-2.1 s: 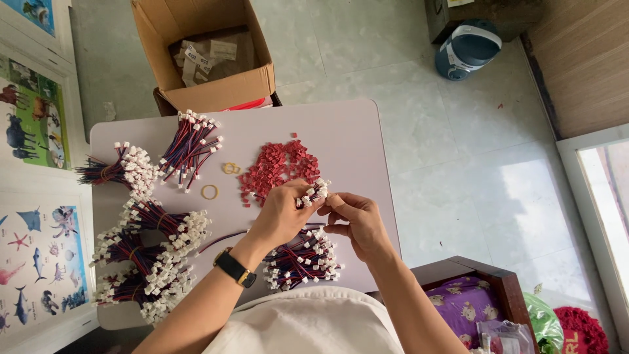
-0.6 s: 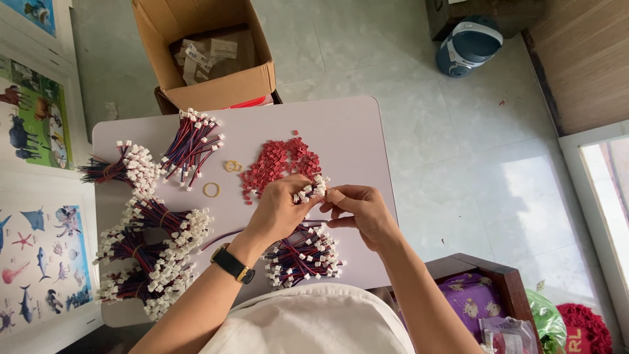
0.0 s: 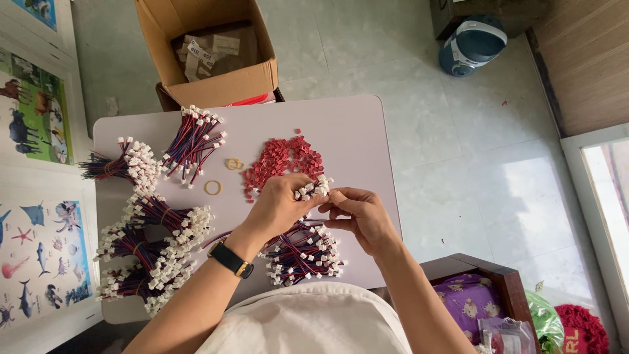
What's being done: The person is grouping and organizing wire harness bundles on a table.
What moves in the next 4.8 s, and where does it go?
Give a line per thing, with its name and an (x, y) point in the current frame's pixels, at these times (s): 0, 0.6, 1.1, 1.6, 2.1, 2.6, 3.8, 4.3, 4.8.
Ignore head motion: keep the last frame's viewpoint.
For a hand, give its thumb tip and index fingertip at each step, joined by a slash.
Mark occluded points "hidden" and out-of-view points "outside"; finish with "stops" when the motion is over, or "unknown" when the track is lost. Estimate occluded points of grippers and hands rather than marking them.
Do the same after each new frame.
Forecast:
bunch of wires with white connectors: (313, 189) (308, 188) (298, 179) (262, 129) (301, 113) (309, 116) (299, 185) (301, 192) (299, 191)
single red-blue wire with white connector: (316, 219) (311, 219) (306, 209) hidden hidden hidden hidden hidden hidden
single red-blue wire with white connector: hidden hidden hidden (292, 213) (288, 205) (301, 189) (310, 203) (309, 210) (309, 209)
left hand: (325, 194)/(319, 196) (324, 196)/(317, 189) (317, 197)/(310, 195) (275, 140)/(270, 159) (293, 125)/(287, 121) (301, 127)/(294, 126) (306, 193)/(306, 190) (307, 203)/(310, 190) (308, 201)/(305, 199)
right hand: (333, 194)/(325, 197) (327, 191)/(320, 196) (312, 196)/(308, 200) (302, 225)/(307, 226) (303, 210)/(303, 203) (315, 190)/(312, 187) (325, 190)/(326, 176) (319, 194)/(314, 195) (323, 194)/(322, 183)

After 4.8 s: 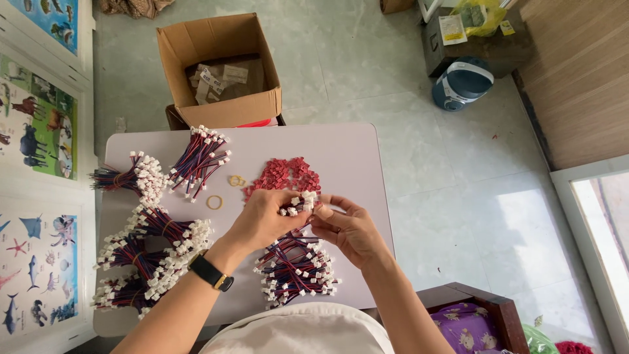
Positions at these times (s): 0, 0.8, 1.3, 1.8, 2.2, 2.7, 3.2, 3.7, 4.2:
bunch of wires with white connectors: (300, 204) (268, 181) (262, 166) (267, 163) (292, 180) (292, 187) (294, 190) (281, 177) (310, 205)
single red-blue wire with white connector: hidden hidden (301, 233) (284, 214) (302, 205) (308, 214) (311, 217) hidden hidden
left hand: (308, 213)/(305, 211) (284, 188)/(278, 203) (263, 179)/(254, 182) (277, 175)/(266, 181) (301, 189)/(297, 199) (303, 199)/(291, 205) (304, 198)/(299, 206) (299, 188)/(288, 198) (300, 213)/(293, 212)
right hand: (322, 208)/(322, 198) (309, 237)/(311, 237) (313, 244)/(314, 244) (304, 202)/(302, 207) (308, 192)/(305, 194) (311, 194)/(307, 200) (314, 194)/(310, 200) (326, 214)/(328, 213) (327, 236)/(329, 226)

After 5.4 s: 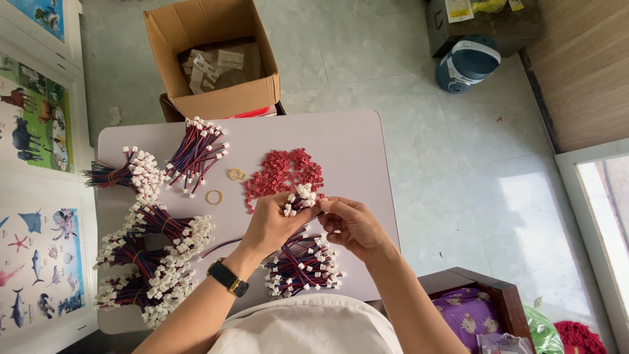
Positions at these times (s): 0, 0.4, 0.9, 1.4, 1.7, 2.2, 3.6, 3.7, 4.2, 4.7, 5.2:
bunch of wires with white connectors: (300, 200) (303, 204) (298, 189) (304, 196) (303, 198) (291, 184) (300, 194) (300, 196) (298, 194) (302, 197) (303, 199)
single red-blue wire with white connector: hidden hidden hidden hidden hidden (308, 225) (303, 221) (306, 219) (306, 221) (316, 215) (317, 215)
left hand: (314, 210)/(309, 216) (307, 212)/(311, 205) (315, 199)/(308, 209) (314, 207)/(309, 198) (318, 208)/(313, 200) (308, 196)/(293, 206) (312, 202)/(307, 208) (314, 206)/(305, 210) (320, 207)/(309, 212) (317, 214)/(308, 216) (318, 217)/(312, 214)
right hand: (322, 203)/(318, 206) (317, 204)/(317, 209) (322, 197)/(317, 198) (318, 200)/(316, 206) (322, 199)/(317, 207) (330, 203)/(331, 207) (321, 203)/(316, 209) (323, 204)/(319, 208) (318, 207)/(315, 210) (320, 208)/(324, 193) (321, 205)/(318, 212)

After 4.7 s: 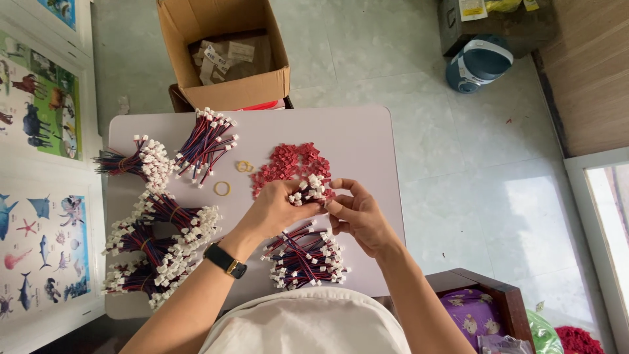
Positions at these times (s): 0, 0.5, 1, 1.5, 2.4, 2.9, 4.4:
bunch of wires with white connectors: (310, 190) (310, 192) (245, 162) (276, 207) (276, 203) (260, 195) (192, 224)
single red-blue wire with white connector: hidden hidden (299, 214) (309, 210) (313, 200) (296, 195) hidden
left hand: (324, 207)/(315, 209) (324, 210)/(318, 207) (265, 173)/(257, 194) (258, 219)/(260, 217) (261, 211)/(255, 208) (268, 208)/(263, 200) (204, 239)/(199, 237)
right hand: (326, 201)/(331, 187) (328, 199)/(324, 206) (324, 220)/(325, 211) (328, 221)/(329, 218) (336, 201)/(336, 197) (287, 195)/(281, 201) (233, 217)/(229, 223)

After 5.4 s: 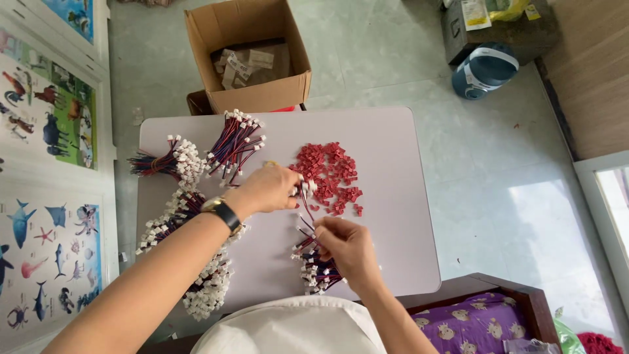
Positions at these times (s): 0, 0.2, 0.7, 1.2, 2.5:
bunch of wires with white connectors: (304, 188) (292, 169) (303, 169) (300, 171) (314, 182)
single red-blue wire with white connector: (309, 210) (332, 216) (324, 200) (321, 200) (323, 205)
left hand: (293, 205)/(286, 195) (289, 186)/(289, 177) (312, 187)/(304, 186) (313, 186)/(305, 190) (318, 197)/(311, 199)
right hand: (319, 231)/(314, 227) (332, 204)/(330, 199) (316, 184)/(316, 188) (322, 185)/(315, 186) (326, 195)/(323, 196)

